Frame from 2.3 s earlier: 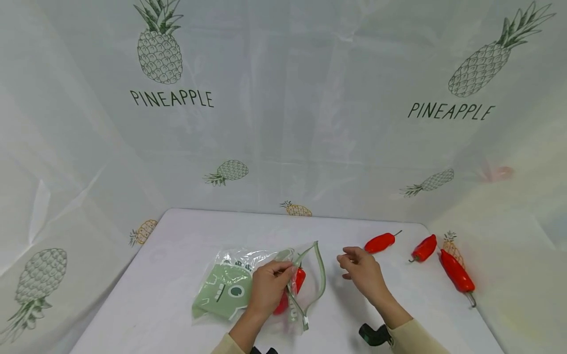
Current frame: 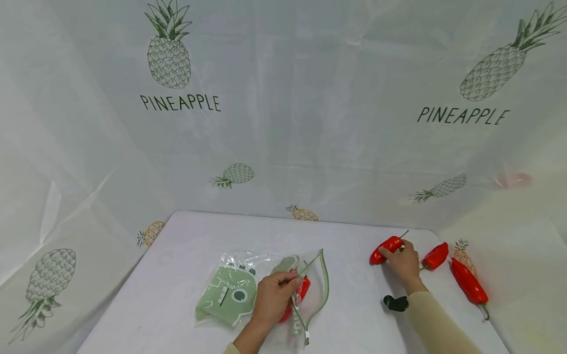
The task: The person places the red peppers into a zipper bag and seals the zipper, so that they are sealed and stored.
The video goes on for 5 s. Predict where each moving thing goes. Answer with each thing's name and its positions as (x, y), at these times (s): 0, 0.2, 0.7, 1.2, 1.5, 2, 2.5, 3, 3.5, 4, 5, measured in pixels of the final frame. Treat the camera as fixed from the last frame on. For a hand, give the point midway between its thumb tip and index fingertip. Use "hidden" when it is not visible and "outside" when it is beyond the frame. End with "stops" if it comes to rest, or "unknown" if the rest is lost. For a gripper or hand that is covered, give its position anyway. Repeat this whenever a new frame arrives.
red pepper: (386, 250) (385, 249) (383, 248) (377, 251) (372, 254) (362, 261) (352, 269) (336, 287) (323, 298) (317, 285) (313, 285)
left hand: (302, 282) (302, 283) (302, 282) (303, 283) (304, 283) (305, 282) (304, 281) (304, 279) (307, 277) (312, 281) (302, 270)
right hand: (400, 249) (400, 248) (395, 245) (387, 244) (381, 246) (370, 252) (358, 259) (338, 274) (323, 283) (317, 272) (312, 274)

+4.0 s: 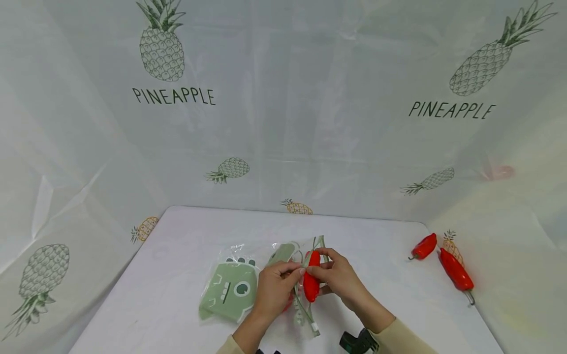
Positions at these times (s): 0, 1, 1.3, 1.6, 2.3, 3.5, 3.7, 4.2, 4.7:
red pepper: (312, 276) (308, 276) (296, 273) (295, 276) hidden hidden hidden hidden hidden
left hand: (307, 272) (297, 262) (298, 262) (298, 262) (298, 266) stops
right hand: (312, 264) (307, 266) (301, 272) (305, 269) (331, 253) (420, 248) (440, 250) (463, 262) (459, 268)

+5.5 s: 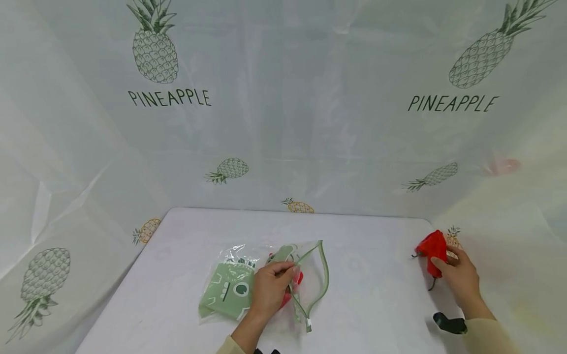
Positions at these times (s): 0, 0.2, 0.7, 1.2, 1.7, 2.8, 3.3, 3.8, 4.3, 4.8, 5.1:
red pepper: (438, 256) (429, 252) (404, 246) (382, 247) (365, 251) (337, 265) (322, 277) (313, 276) (309, 277) (308, 276) (303, 276)
right hand: (452, 255) (443, 251) (418, 243) (392, 242) (374, 246) (341, 259) (325, 271) (316, 270) (308, 272) stops

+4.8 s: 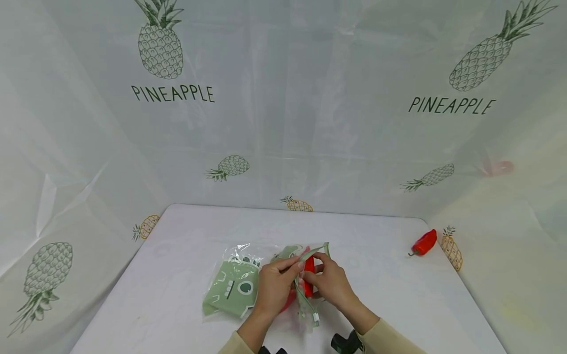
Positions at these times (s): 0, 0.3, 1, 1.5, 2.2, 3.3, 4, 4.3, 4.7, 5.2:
red pepper: (424, 242) (424, 242) (424, 242) (424, 242) (424, 242) (424, 242) (422, 238) (413, 236) (406, 242) (393, 239)
right hand: (308, 268) (309, 266) (321, 259) (353, 235) (384, 229) (441, 230) (433, 238) (427, 240) (416, 238) (402, 235)

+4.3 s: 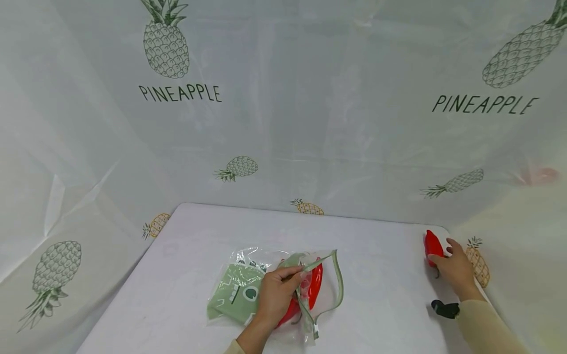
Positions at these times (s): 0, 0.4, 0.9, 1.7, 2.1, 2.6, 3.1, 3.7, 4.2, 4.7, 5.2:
red pepper: (434, 249) (426, 255) (411, 251) (389, 251) (382, 253) (375, 256) (362, 266) (339, 289) (331, 285) (319, 280) (312, 279)
right hand: (450, 251) (437, 249) (422, 245) (398, 246) (390, 246) (382, 249) (367, 259) (342, 280) (334, 276) (321, 271) (314, 279)

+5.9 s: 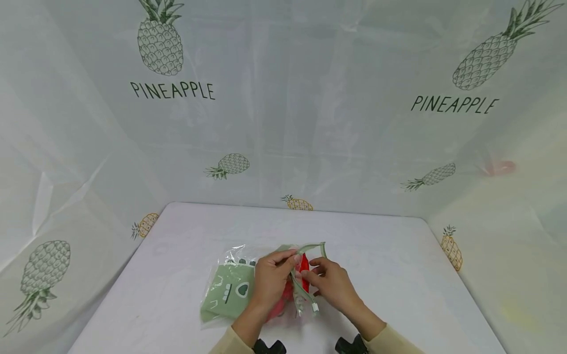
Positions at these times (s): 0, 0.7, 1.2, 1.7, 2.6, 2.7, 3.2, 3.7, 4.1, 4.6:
clear zipper bag with green dinosaur print: (260, 284) (262, 285) (262, 287) (263, 288) (272, 274) (275, 267) (290, 244) (285, 245) stops
red pepper: (304, 272) (306, 274) (306, 280) (308, 290) hidden hidden hidden hidden hidden hidden
left hand: (302, 257) (302, 261) (304, 267) (311, 285) (323, 314) (317, 307) (282, 270) (259, 278) (236, 277) (246, 294)
right hand: (306, 273) (331, 248) (321, 251) (323, 255) (331, 239) (335, 238) (351, 254) (334, 275) stops

